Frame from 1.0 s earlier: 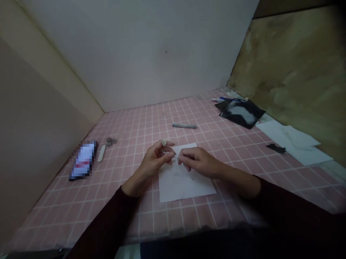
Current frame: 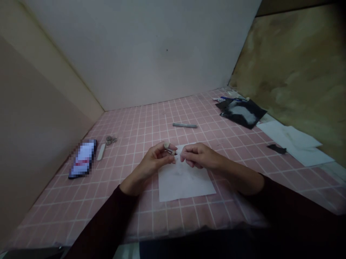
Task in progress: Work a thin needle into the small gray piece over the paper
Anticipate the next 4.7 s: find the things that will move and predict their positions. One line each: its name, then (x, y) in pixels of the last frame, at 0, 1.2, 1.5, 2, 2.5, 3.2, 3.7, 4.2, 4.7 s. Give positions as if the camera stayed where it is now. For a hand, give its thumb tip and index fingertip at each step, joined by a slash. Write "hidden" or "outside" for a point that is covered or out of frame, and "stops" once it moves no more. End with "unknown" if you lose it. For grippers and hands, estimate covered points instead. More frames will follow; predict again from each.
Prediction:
left hand: (176, 159)/(175, 151) (177, 157)/(173, 150) (177, 161)/(175, 153) (177, 160)/(174, 150) (177, 160)/(174, 149) (175, 155)/(172, 146) (175, 156)/(173, 146) stops
right hand: (181, 156)/(182, 163) (178, 161)/(183, 167) (177, 157)/(181, 166) (177, 156)/(181, 165) (178, 156)/(181, 164) (177, 161)/(184, 168) (177, 161)/(182, 167) (175, 161)/(182, 168) (178, 160)/(181, 166)

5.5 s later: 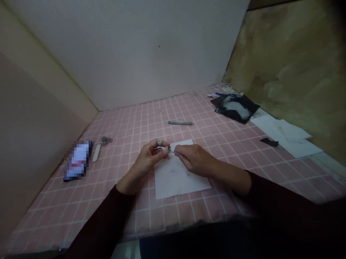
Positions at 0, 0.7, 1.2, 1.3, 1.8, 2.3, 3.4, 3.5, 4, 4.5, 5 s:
right hand: (177, 155)/(179, 160) (176, 159)/(178, 164) (174, 158)/(176, 163) (175, 158)/(177, 163) (175, 157)/(177, 163) (174, 158)/(177, 163) stops

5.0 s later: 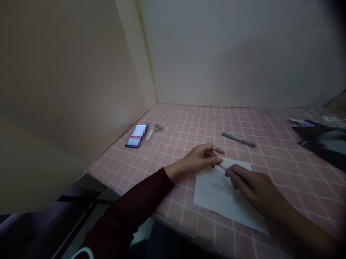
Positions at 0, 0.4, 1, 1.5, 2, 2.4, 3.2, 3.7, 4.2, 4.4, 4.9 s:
right hand: (227, 174)/(232, 182) (227, 172)/(230, 182) (232, 174)/(230, 179) (228, 173)/(231, 182) (229, 171)/(231, 182) (231, 166)/(231, 180) (228, 175)/(233, 184) stops

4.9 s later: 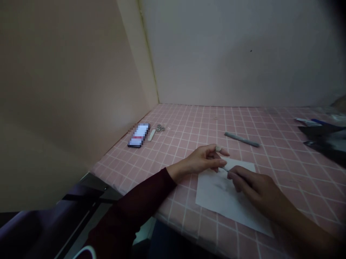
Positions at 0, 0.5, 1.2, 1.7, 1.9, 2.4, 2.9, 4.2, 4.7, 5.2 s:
thin needle: (225, 170) (225, 168) (231, 166) (231, 166) (235, 167) (230, 167) (232, 167) (225, 168) stops
left hand: (230, 164)/(229, 156) (228, 159)/(226, 154) (228, 160)/(226, 156) (226, 161)/(224, 157) (228, 164)/(226, 157) (230, 164)/(226, 159) (230, 166)/(229, 159) (228, 162)/(223, 159) (228, 163)/(225, 154) (228, 163)/(225, 154)
right hand: (230, 174)/(237, 186) (231, 174)/(237, 184) (237, 172)/(237, 179) (238, 173)/(236, 179) (238, 169)/(235, 178) (236, 171)/(236, 182) (234, 168)/(234, 180) (231, 177)/(234, 183) stops

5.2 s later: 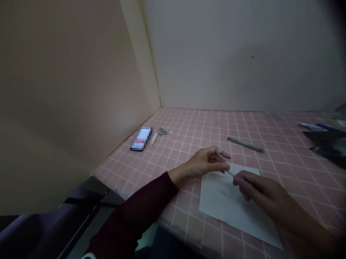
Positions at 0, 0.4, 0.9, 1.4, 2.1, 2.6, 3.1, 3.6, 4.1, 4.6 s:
right hand: (235, 181)/(240, 192) (237, 176)/(240, 189) (238, 173)/(239, 188) unknown

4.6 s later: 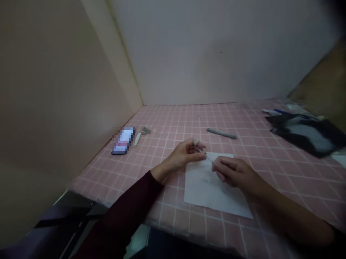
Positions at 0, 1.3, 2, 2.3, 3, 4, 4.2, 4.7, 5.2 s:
small gray piece: (201, 151) (205, 154) (207, 156) (206, 152) (207, 155) (206, 154) (206, 154) (206, 154) (201, 152)
right hand: (213, 165)/(216, 175) (217, 166)/(218, 174) (216, 167)/(219, 175) (217, 163)/(217, 172) (217, 167)/(218, 174) (219, 167)/(220, 173) (219, 167)/(220, 174) (217, 168)/(219, 176) (214, 167)/(218, 176)

